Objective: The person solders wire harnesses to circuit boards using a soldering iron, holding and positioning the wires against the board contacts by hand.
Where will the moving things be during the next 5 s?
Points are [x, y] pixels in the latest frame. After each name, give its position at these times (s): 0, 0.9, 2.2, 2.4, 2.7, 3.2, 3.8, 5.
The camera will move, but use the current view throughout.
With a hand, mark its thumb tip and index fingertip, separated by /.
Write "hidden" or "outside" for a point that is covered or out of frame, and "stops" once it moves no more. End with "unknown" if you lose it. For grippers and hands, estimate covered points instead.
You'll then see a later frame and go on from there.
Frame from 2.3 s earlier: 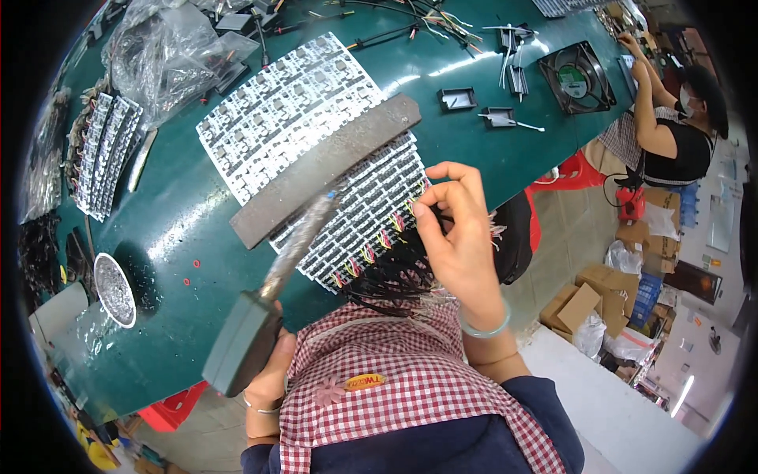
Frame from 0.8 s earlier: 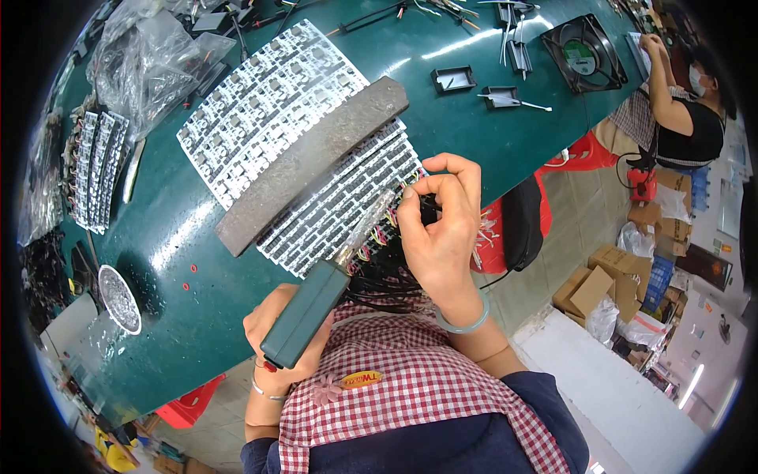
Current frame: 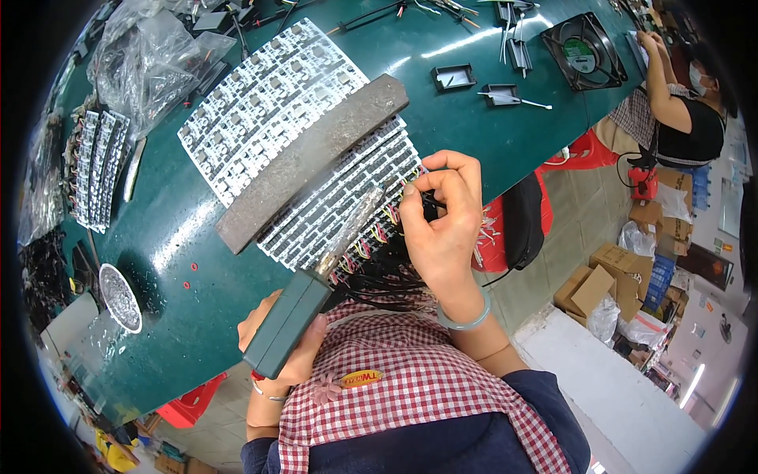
green soldering gun: [297, 305] [314, 301] [296, 305] [302, 303] [302, 306] stops

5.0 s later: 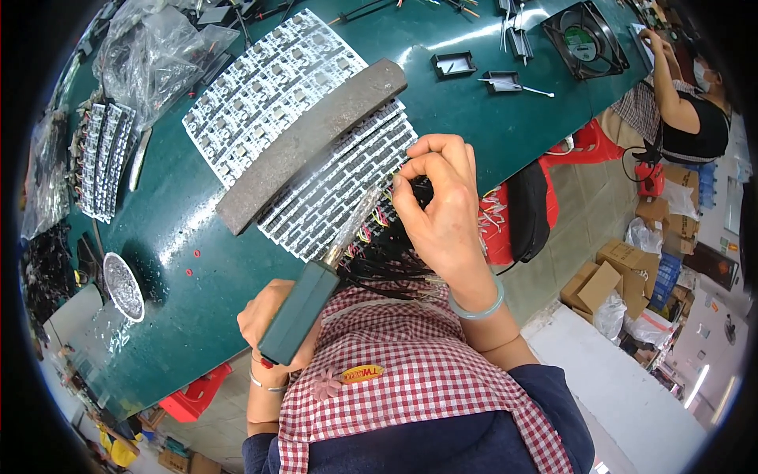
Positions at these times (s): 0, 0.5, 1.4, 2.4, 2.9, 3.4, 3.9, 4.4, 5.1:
green soldering gun: [308, 296] [141, 379] [265, 301] [224, 307] [287, 275] [293, 274] [267, 285] [131, 359] [139, 349]
left hand: [310, 311]/[301, 296] [168, 363]/[154, 356] [289, 323]/[262, 280] [261, 321]/[225, 289] [306, 298]/[291, 274] [307, 292]/[297, 278] [285, 301]/[269, 285] [151, 350]/[143, 349] [164, 336]/[148, 332]

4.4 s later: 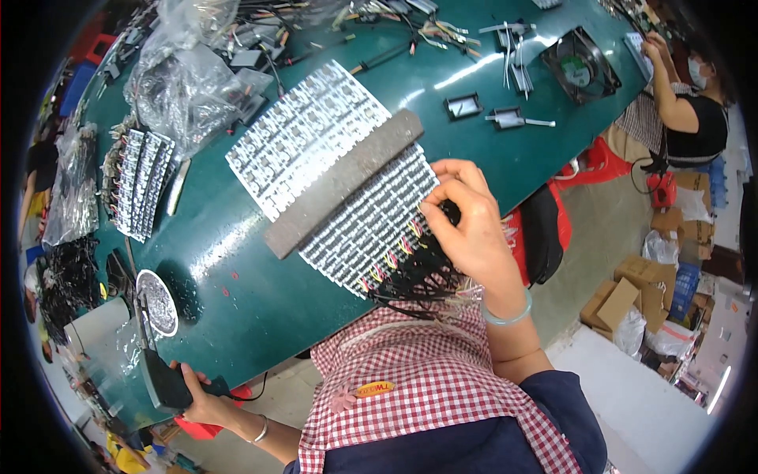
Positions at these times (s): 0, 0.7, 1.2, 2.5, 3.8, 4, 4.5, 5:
green soldering gun: [159, 370] [170, 360] [213, 354] [320, 314] [315, 324] [315, 323] [322, 314] [330, 309]
left hand: [181, 363]/[172, 362] [196, 351]/[179, 346] [250, 349]/[217, 331] [338, 331]/[325, 312] [333, 335]/[322, 319] [332, 335]/[319, 317] [336, 328]/[326, 312] [336, 326]/[328, 314]
right hand: [433, 201]/[439, 200] outside [431, 188]/[437, 187] [418, 227]/[423, 226] stops

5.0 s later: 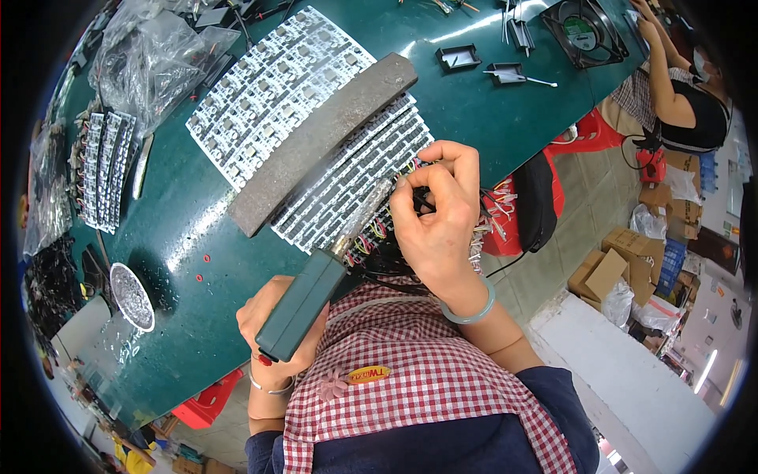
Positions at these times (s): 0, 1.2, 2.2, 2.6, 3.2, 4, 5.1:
green soldering gun: [310, 288] [267, 312] [291, 302] [302, 300] [305, 300] [288, 306] [299, 291]
left hand: [319, 306]/[308, 294] [302, 318]/[281, 306] [312, 315]/[296, 295] [317, 315]/[304, 299] [315, 315]/[304, 303] [310, 314]/[293, 293] [315, 304]/[304, 294]

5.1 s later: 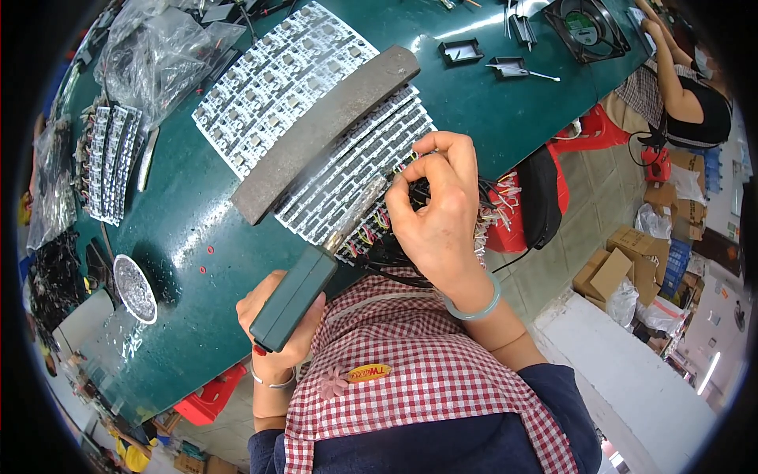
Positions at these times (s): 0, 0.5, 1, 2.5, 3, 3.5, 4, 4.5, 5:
green soldering gun: [302, 282] [138, 413] [147, 355] [152, 367] [219, 323] [285, 299] [287, 307] [292, 312] [293, 314]
left hand: [319, 296]/[308, 284] [154, 389]/[139, 383] [169, 340]/[153, 334] [175, 352]/[160, 349] [256, 323]/[217, 302] [317, 310]/[300, 297] [313, 318]/[296, 299] [314, 324]/[298, 304] [316, 325]/[300, 306]
right hand: [406, 181]/[414, 181] [408, 178]/[413, 179] [407, 179]/[414, 179] [368, 4]/outside [421, 159]/[426, 156] [407, 188]/[417, 181] [395, 194]/[402, 187] [398, 202]/[404, 195] [403, 199]/[411, 193]

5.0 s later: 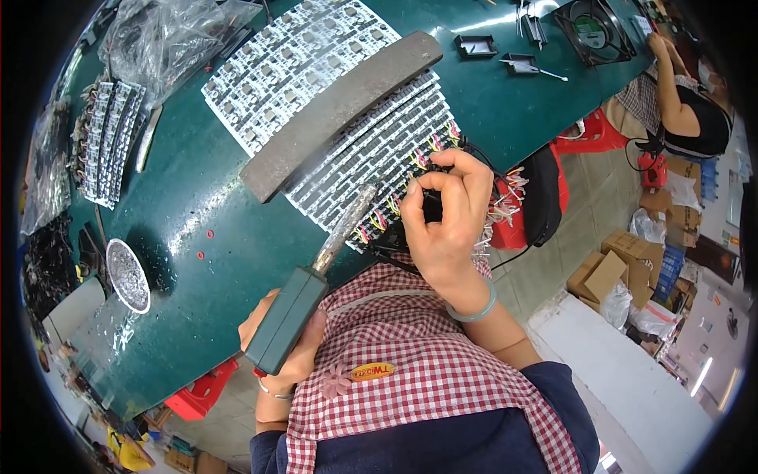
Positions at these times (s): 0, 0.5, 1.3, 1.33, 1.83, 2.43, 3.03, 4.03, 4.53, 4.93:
green soldering gun: [295, 303] [301, 301] [308, 302] [308, 302] [294, 315] [303, 298] [308, 292] [286, 303] [301, 288] [311, 284]

